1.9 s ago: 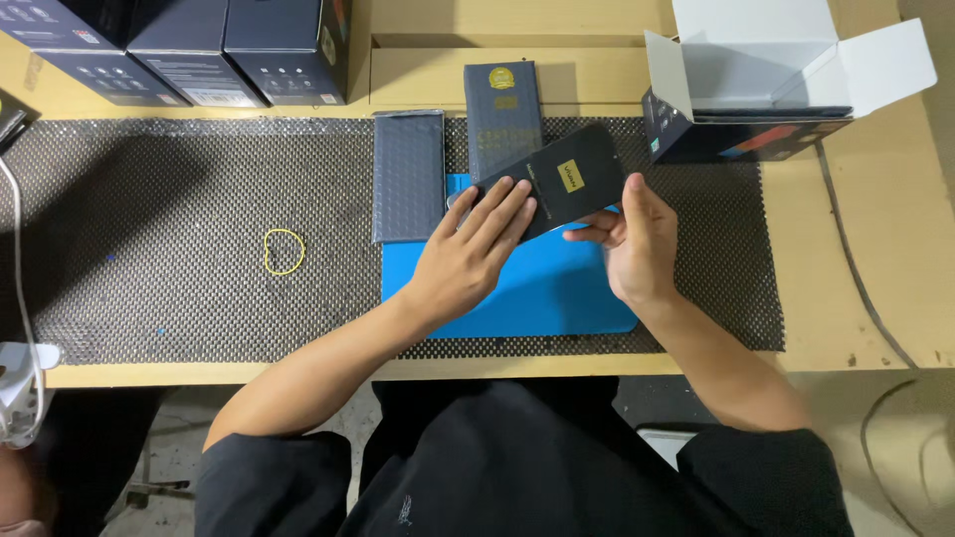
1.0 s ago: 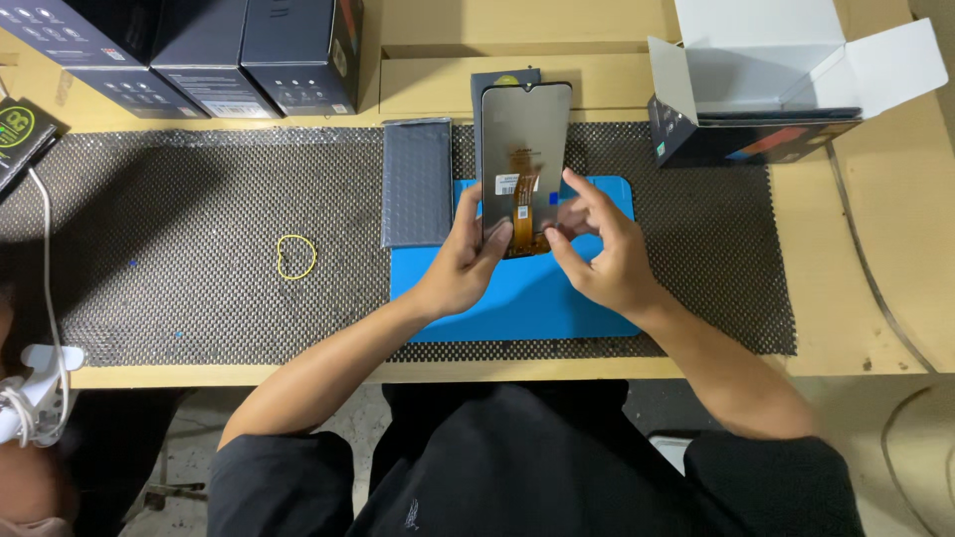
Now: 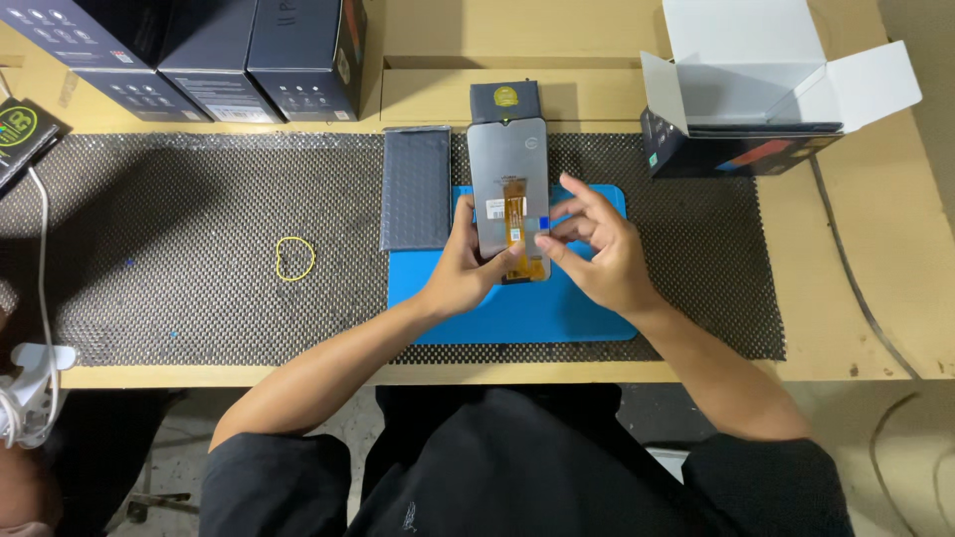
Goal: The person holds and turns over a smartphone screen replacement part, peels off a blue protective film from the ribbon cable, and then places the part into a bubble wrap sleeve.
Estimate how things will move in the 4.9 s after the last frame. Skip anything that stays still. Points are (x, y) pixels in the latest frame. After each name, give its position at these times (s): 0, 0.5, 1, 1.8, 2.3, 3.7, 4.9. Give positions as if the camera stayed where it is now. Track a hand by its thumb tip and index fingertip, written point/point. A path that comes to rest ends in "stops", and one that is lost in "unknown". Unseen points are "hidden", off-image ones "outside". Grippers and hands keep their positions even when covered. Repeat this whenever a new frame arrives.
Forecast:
smartphone screen with orange ribbon cable: (509, 198) (502, 207) (495, 209) (506, 205) (506, 201) (486, 188) (536, 157)
clear tape strip with blue tab: (545, 222) (540, 230) (533, 228) (538, 225) hidden (448, 226) (561, 187)
left hand: (519, 240)/(510, 208) (490, 207)/(506, 192) (469, 217)/(467, 182) (525, 251)/(510, 187) (518, 251)/(510, 182) (467, 211)/(468, 162) (524, 256)/(526, 272)
right hand: (543, 242)/(563, 182) (540, 245)/(541, 207) (530, 250)/(531, 230) (540, 227)/(541, 223) (527, 249)/(517, 246) (524, 256)/(514, 237) (545, 231)/(543, 240)

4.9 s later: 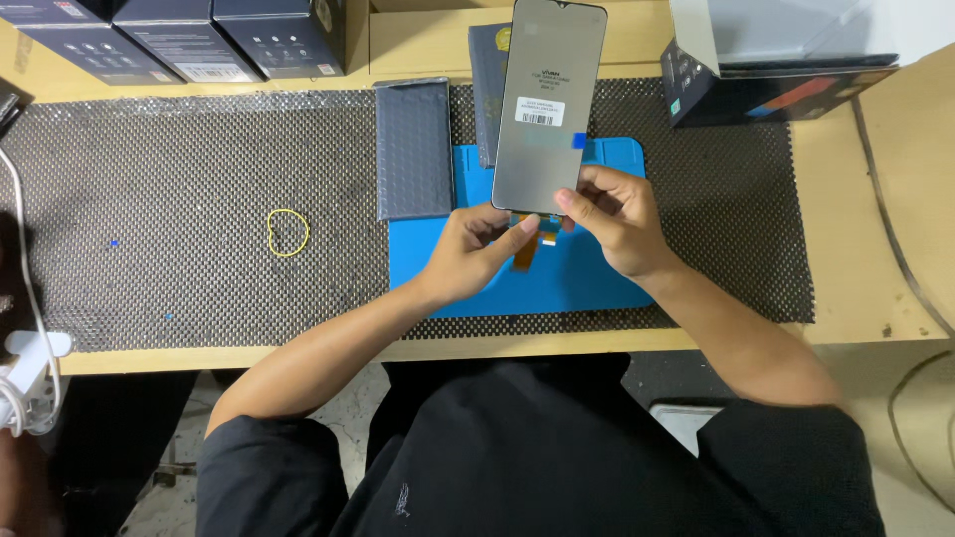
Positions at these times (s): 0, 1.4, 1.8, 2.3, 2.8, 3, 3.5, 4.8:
smartphone screen with orange ribbon cable: (548, 107) (541, 117) (541, 123) (567, 144) (559, 160) (550, 163) (540, 153) (594, 79)
clear tape strip with blue tab: (577, 142) (569, 151) (572, 149) (603, 177) (595, 193) (589, 190) (579, 179) (621, 109)
left hand: (537, 222)/(539, 240) (544, 237)/(541, 221) (551, 235)/(549, 218) (550, 266)/(549, 251) (545, 278)/(539, 267) (542, 278)/(537, 269) (544, 269)/(540, 257) (541, 223)/(555, 212)
right hand: (559, 192)/(557, 203) (544, 208)/(539, 207) (549, 200)/(549, 215) (567, 244)/(570, 236) (568, 271)/(565, 248) (569, 269)/(566, 252) (571, 252)/(563, 235) (586, 164)/(587, 171)

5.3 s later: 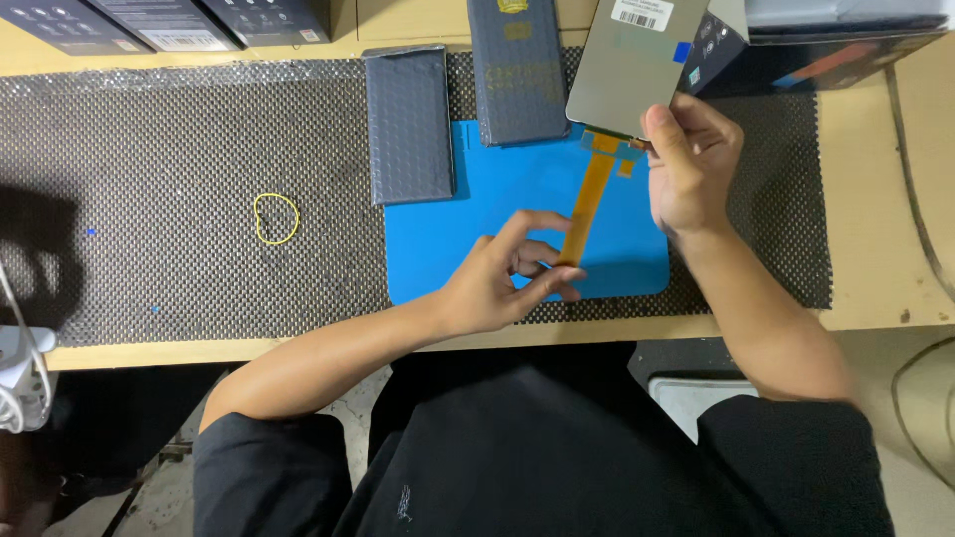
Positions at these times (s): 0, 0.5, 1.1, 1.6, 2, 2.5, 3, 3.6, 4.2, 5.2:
smartphone screen with orange ribbon cable: (639, 37) (555, 103) (543, 115) (540, 120) (543, 130) (506, 189) (511, 190) (519, 159) (584, 182) (585, 206)
gray bubble wrap sleeve: (409, 125) (409, 125) (409, 125) (409, 125) (409, 125) (409, 125) (409, 125) (409, 125) (409, 125) (402, 97)
clear tape strip with blue tab: (682, 52) (593, 121) (585, 136) (580, 147) (586, 172) (540, 196) (541, 195) (554, 171) (598, 219) (600, 243)
left hand: (572, 279)/(573, 231) (552, 274)/(562, 268) (548, 265)/(549, 255) (551, 230)/(571, 246) (540, 234)/(558, 249) (531, 229)/(535, 248) (535, 226)/(547, 246) (542, 233)/(552, 241) (554, 261)/(545, 271) (438, 137)/(352, 40)
right hand: (654, 113)/(659, 149) (580, 182)/(579, 197) (578, 197)/(569, 210) (575, 192)/(541, 184) (590, 224)/(561, 217) (557, 221)/(553, 250) (551, 215)/(552, 253) (563, 218)/(565, 240) (604, 150)/(624, 92) (584, 184)/(624, 102)

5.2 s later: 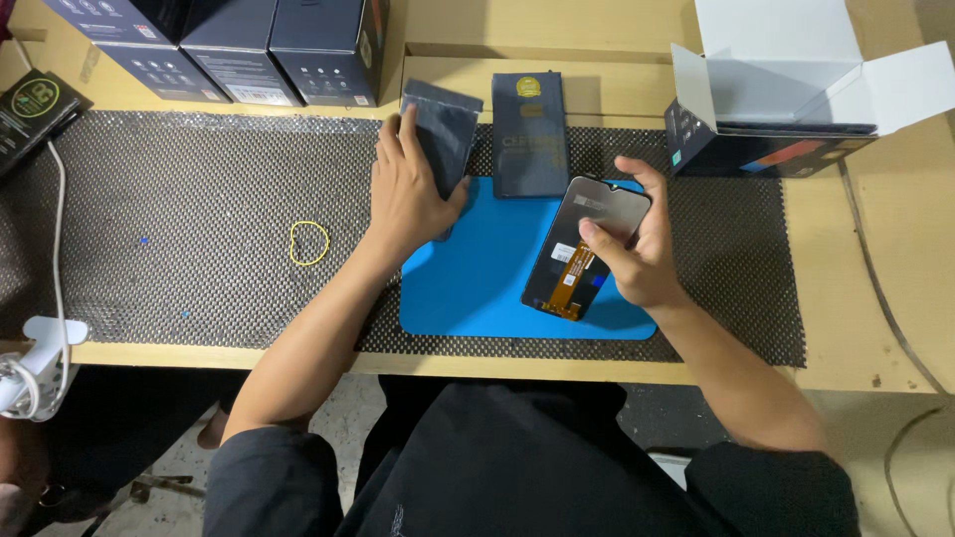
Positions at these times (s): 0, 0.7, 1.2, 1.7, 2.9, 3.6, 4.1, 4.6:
smartphone screen with orange ribbon cable: (585, 248) (591, 254) (644, 197) (608, 228) (577, 282) (542, 221) (541, 221) (537, 179)
gray bubble wrap sleeve: (439, 152) (509, 210) (503, 257) (481, 258) (447, 250) stops
clear tape strip with blue tab: (597, 280) (617, 276) (642, 249) (615, 264) (574, 308) hidden hidden (566, 208)
left hand: (465, 186)/(407, 105) (530, 248)/(501, 149) (532, 287)/(532, 194) (542, 302)/(532, 245) (557, 315)/(573, 306) (535, 253)/(551, 264) (537, 260)/(563, 256) (531, 225)/(528, 194)
right hand: (585, 230)/(619, 166) (588, 225)/(605, 147) (665, 178)/(726, 142) (620, 202)/(657, 150) (616, 218)/(615, 166) (531, 298)/(545, 189) (524, 332)/(547, 204) (559, 243)/(585, 168)

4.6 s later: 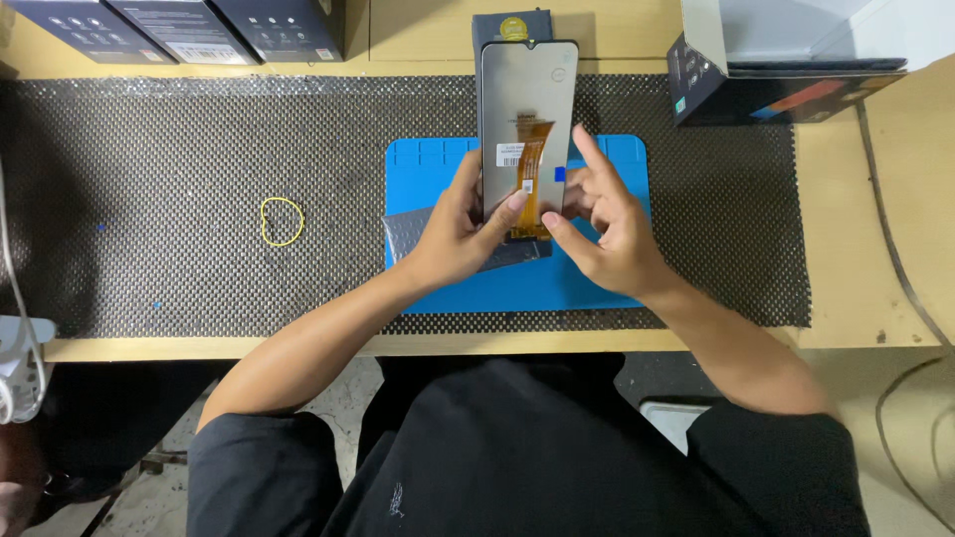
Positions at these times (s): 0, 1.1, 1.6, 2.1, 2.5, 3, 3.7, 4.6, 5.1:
smartphone screen with orange ribbon cable: (527, 142) (531, 270) (541, 196) (534, 166) (566, 182) (602, 167) (504, 155) (520, 168) (513, 164)
clear tape strip with blue tab: (560, 175) hidden hidden hidden hidden hidden (539, 185) (543, 195) (544, 186)
left hand: (522, 196)/(517, 160) (547, 351)/(527, 306) (542, 258)/(531, 207) (547, 263)/(533, 152) (551, 267)/(579, 216) (550, 259)/(562, 203) (470, 172)/(494, 141) (515, 223)/(514, 169) (512, 218)/(507, 175)
right hand: (553, 213)/(581, 126) (507, 258)/(514, 202) (508, 289)/(525, 168) (542, 237)/(528, 167) (566, 202)/(529, 172) (571, 222)/(543, 174) (554, 240)/(549, 159) (544, 205)/(543, 195) (541, 201)/(545, 183)

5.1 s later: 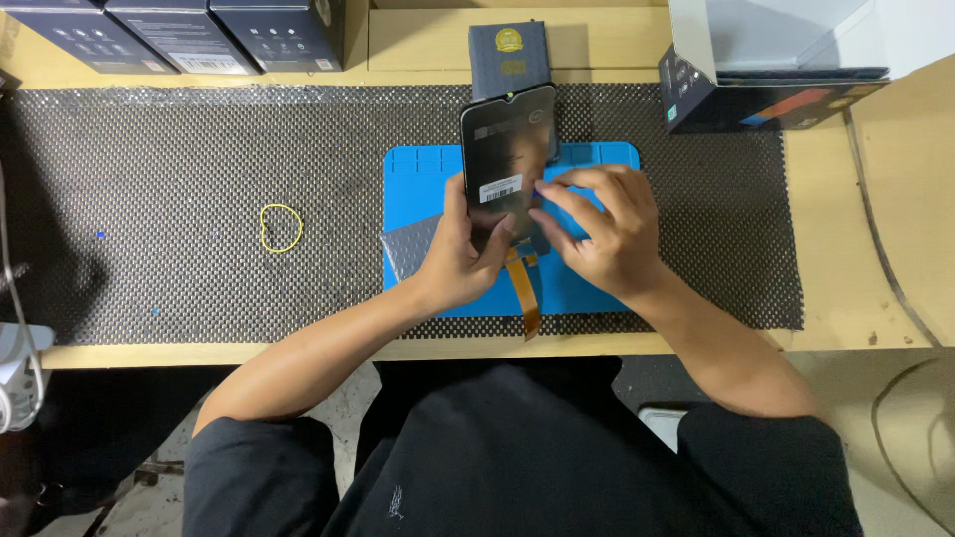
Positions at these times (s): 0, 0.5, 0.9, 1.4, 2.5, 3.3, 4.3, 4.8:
smartphone screen with orange ribbon cable: (507, 169) (512, 174) (504, 168) (507, 168) (537, 201) (502, 167) (516, 193) (520, 200)
clear tape strip with blue tab: (537, 189) (536, 194) (531, 199) (535, 197) hidden (462, 219) hidden hidden
left hand: (507, 222)/(502, 179) (508, 225)/(504, 181) (503, 225)/(497, 176) (503, 225)/(498, 177) (520, 241)/(526, 194) (471, 198)/(486, 146) (511, 214)/(512, 192) (490, 196)/(517, 204)
right hand: (535, 204)/(539, 186) (535, 205)/(540, 192) (531, 206)/(536, 194) (537, 203)/(540, 194) (521, 255)/(522, 245) (526, 243)/(578, 138) (542, 219)/(562, 255) (521, 232)/(538, 233)

